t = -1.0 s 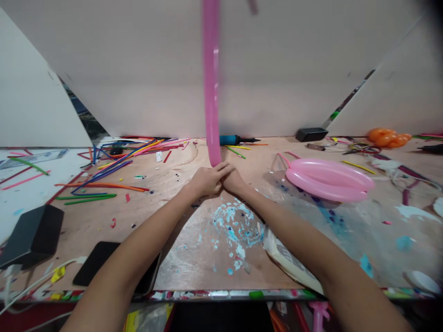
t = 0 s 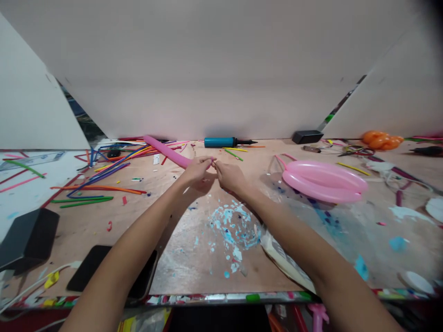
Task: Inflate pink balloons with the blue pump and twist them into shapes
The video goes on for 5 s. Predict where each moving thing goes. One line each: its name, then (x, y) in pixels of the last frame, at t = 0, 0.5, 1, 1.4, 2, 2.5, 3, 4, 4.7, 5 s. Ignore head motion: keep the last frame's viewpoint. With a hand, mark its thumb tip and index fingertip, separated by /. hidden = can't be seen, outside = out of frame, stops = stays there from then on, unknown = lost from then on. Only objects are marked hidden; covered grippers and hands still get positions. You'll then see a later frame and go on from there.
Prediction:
long dark pink balloon: (173, 155) (166, 144) (171, 151) (170, 155) (175, 156) (178, 157) (179, 157) (179, 153) (140, 121) (192, 147)
left hand: (211, 161)/(217, 163) (211, 173)/(214, 169) (211, 175)/(211, 173) (208, 173)/(210, 177) (213, 163)/(216, 170) (215, 169)/(226, 164) (214, 178)/(224, 164) (213, 175)/(220, 160) (125, 106)/(105, 104) (116, 101)/(117, 110)
right hand: (216, 167)/(214, 168) (214, 171)/(213, 177) (214, 174)/(212, 180) (212, 175)/(212, 182) (214, 165)/(216, 165) (213, 162)/(210, 164) (215, 164)/(218, 171) (218, 164)/(219, 169) (200, 176)/(197, 180) (239, 134)/(224, 144)

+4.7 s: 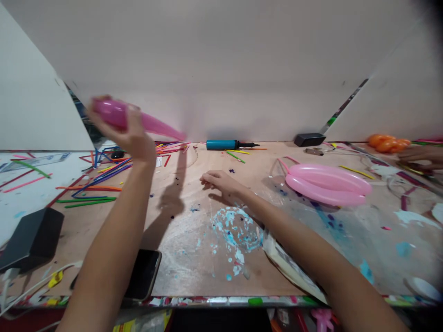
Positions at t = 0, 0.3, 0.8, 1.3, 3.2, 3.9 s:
long dark pink balloon: (147, 124) (196, 149) (212, 198) (213, 205) (178, 275) (193, 266)
left hand: (133, 109)/(114, 107) (124, 105)/(125, 113) (201, 140)/(196, 140) (216, 155)/(212, 152) unknown
right hand: (203, 178)/(200, 181) (242, 136)/(227, 146) (214, 155)/(223, 160) (209, 160)/(212, 171) (210, 178)/(199, 178) (222, 153)/(228, 159)

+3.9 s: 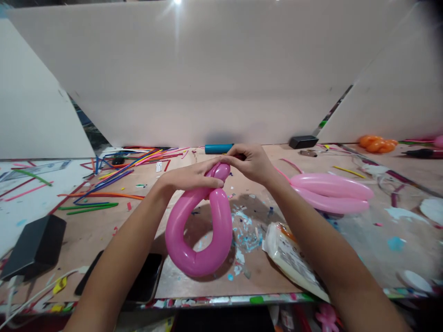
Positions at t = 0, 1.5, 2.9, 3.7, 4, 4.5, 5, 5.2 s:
long dark pink balloon: (196, 265) (214, 230) (222, 200) (219, 191) (231, 166) (219, 169) (203, 180) (199, 181)
left hand: (225, 185)/(234, 165) (227, 148)/(223, 153) (215, 149)/(212, 153) (219, 144)/(213, 154) (230, 156)/(225, 161) (222, 159)/(221, 160) (207, 149)/(204, 151) (199, 144)/(198, 147)
right hand: (220, 158)/(226, 163) (220, 156)/(223, 161) (212, 152)/(215, 157) (221, 138)/(217, 138) (226, 139)/(230, 136) (225, 155)/(228, 154) (218, 151)/(213, 152) (215, 151)/(212, 151)

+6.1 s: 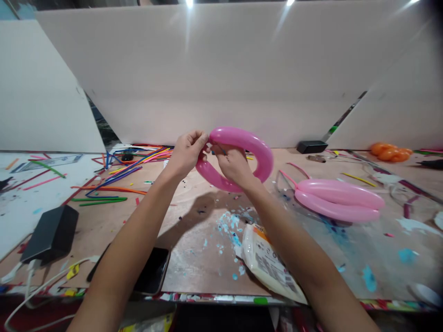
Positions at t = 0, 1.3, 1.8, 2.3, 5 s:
long dark pink balloon: (264, 164) hidden (235, 191) (241, 193) (302, 169)
white and orange wipes packet: (270, 263) (270, 263) (367, 141) hidden hidden
right hand: (215, 146)/(209, 151) (210, 212)/(216, 210) (367, 157)/(372, 173) (280, 150)/(277, 152) (217, 157)/(212, 158)

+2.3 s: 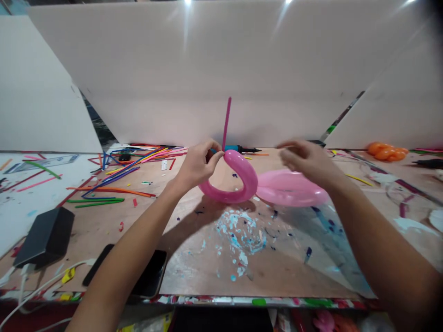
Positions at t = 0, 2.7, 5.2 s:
long dark pink balloon: (239, 195) (300, 170) (254, 148)
left hand: (223, 153)/(220, 156) (219, 145)/(216, 152) (192, 133)/(193, 141)
right hand: (278, 151)/(275, 152) (215, 158)/(210, 159) unknown

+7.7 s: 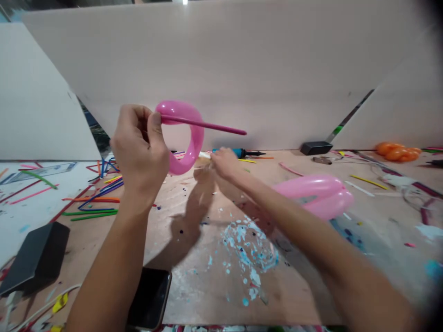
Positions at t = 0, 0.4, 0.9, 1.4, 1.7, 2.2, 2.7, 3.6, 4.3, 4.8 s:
long dark pink balloon: (194, 148) (205, 155) (232, 207) (232, 210) (232, 210) (237, 207) (235, 196) (245, 215) (237, 211) (234, 210)
white and orange wipes packet: hidden hidden hidden hidden hidden hidden outside outside (426, 128) (411, 127)
left hand: (154, 113)/(158, 123) (202, 130)/(198, 135) (254, 148)/(246, 156) (234, 148)/(231, 154) (232, 151)/(230, 157) (229, 150)/(226, 155) (227, 147)/(225, 152) (235, 149)/(231, 156) (205, 138)/(204, 145) (208, 139)/(207, 147)

